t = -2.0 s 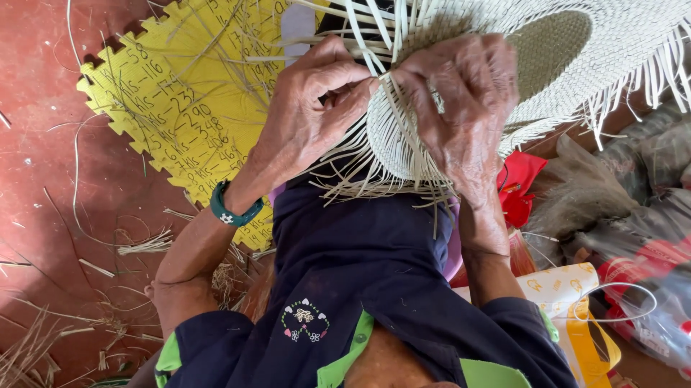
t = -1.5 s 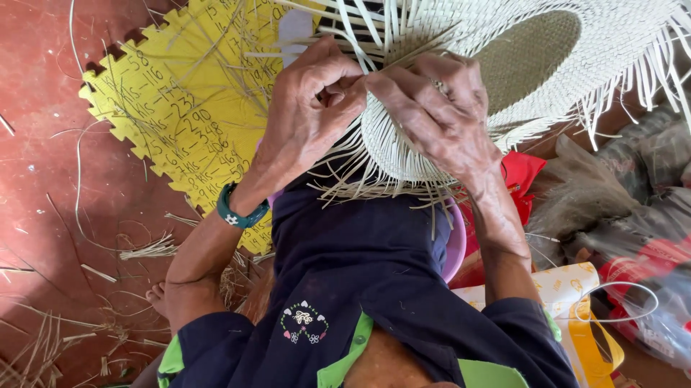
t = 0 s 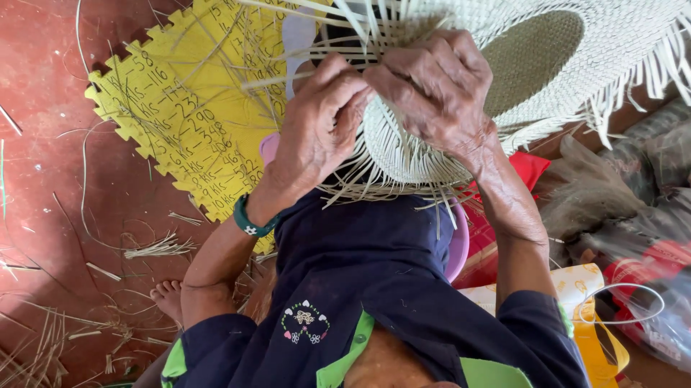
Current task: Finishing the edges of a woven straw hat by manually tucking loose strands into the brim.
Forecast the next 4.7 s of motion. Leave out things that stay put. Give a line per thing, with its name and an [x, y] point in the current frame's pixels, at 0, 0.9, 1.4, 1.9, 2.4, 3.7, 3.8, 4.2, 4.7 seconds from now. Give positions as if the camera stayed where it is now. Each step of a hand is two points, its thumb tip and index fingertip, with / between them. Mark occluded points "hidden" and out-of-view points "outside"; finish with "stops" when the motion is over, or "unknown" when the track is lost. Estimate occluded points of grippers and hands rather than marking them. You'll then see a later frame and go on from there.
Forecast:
left hand: [361, 90]/[363, 103] [364, 73]/[366, 76] [360, 85]/[359, 85] [368, 83]/[367, 84] [373, 83]/[370, 89] [368, 84]/[351, 95] [368, 81]/[350, 98] [361, 80]/[341, 102] [360, 88]/[357, 97]
right hand: [384, 65]/[373, 68] [380, 90]/[373, 89] [371, 66]/[387, 57] [378, 78]/[397, 74] [386, 105]/[377, 98] [388, 87]/[401, 75] [383, 89]/[391, 67] [381, 108]/[381, 80] [365, 94]/[376, 96]

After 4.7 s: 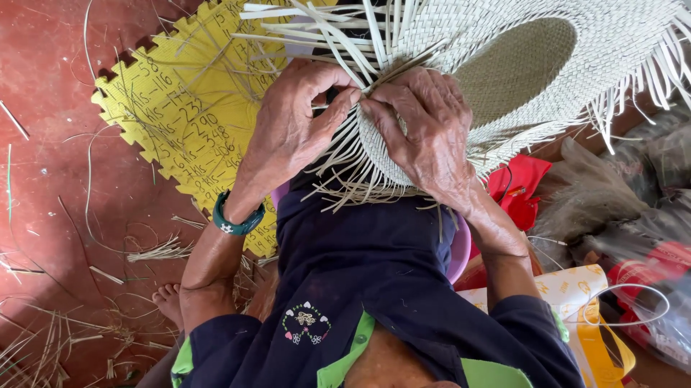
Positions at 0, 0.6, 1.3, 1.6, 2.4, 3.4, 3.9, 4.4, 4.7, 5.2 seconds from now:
woven straw hat: [507, 69] [505, 70] [514, 70] [511, 72] [508, 64] [507, 68] [508, 72] [512, 75] [512, 75] [471, 81]
left hand: [359, 91]/[355, 100] [347, 99]/[349, 99] [361, 89]/[357, 97] [361, 91]/[370, 89] [364, 85]/[363, 91] [368, 79]/[361, 85] [363, 92]/[361, 88] [367, 94]/[363, 90] [366, 90]/[368, 91] [336, 71]/[332, 85]
right hand: [363, 97]/[374, 99] [368, 80]/[372, 81] [422, 119]/[425, 96] [374, 81]/[366, 66] [363, 66]/[363, 67] [379, 92]/[371, 88] [357, 56]/[388, 63] [367, 90]/[375, 54] [361, 96]/[382, 86] [333, 124]/[334, 108]

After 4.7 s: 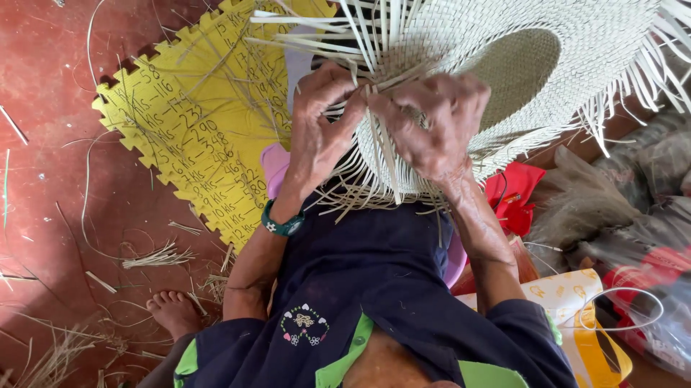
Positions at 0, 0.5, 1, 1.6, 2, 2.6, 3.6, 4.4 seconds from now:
woven straw hat: [501, 78] [463, 87] [441, 69] [442, 69] [447, 71] [447, 73] stops
left hand: [363, 93]/[365, 95] [334, 77]/[330, 90] [224, 1]/[225, 30] [308, 66]/[310, 60] [315, 65]/[316, 65] [309, 59]/[323, 58] [219, 3]/[229, 16] [305, 74]/[323, 74]
right hand: [358, 99]/[378, 88] [330, 128]/[332, 112] [327, 111]/[324, 101] [326, 110]/[324, 99] [329, 105]/[327, 97] [335, 110]/[329, 99] stops

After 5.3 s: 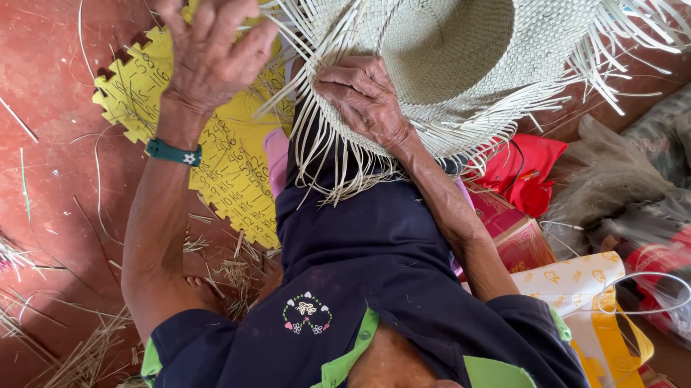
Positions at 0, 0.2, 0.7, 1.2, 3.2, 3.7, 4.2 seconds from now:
right hand: [321, 93]/[314, 84] [320, 95]/[312, 87] [316, 102]/[312, 89] [423, 49]/[375, 66] outside [430, 52]/[432, 43] [424, 64]/[423, 56]

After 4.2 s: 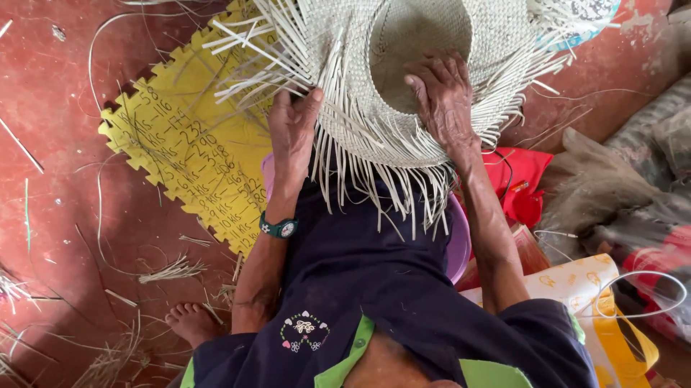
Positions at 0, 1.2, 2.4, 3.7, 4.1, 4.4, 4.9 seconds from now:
woven straw hat: [416, 63] [410, 62] [410, 78] [403, 77] stops
left hand: [319, 95]/[298, 109] [308, 87]/[296, 93] [300, 104]/[297, 104] [299, 106]/[299, 111] stops
right hand: [407, 78]/[406, 72] [316, 91]/[315, 97] [312, 84]/[306, 72] [305, 100]/[319, 104] [300, 89]/[307, 90] [314, 74]/[315, 84] [317, 97]/[288, 92]

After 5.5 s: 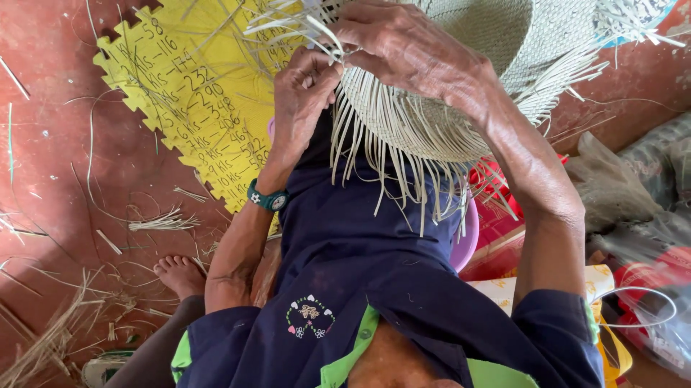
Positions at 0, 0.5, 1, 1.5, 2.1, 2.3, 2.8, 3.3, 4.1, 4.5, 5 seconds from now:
left hand: [341, 67]/[335, 81] [338, 68]/[344, 73] [339, 59]/[336, 67] [345, 64]/[341, 68] [339, 66]/[339, 58] [338, 56]/[337, 68] [341, 56]/[332, 70] [342, 49]/[337, 49] [346, 50]/[335, 39] [351, 53]/[333, 42] [333, 34]/[330, 48]
right hand: [340, 63]/[325, 42] [349, 66]/[332, 65] [329, 29]/[332, 44] [342, 45]/[344, 41] [349, 55]/[350, 60] [364, 72]/[348, 63] [347, 30]/[361, 22] [344, 36]/[342, 30] [350, 51]/[345, 29] [368, 39]/[336, 19] [342, 70]/[347, 41]

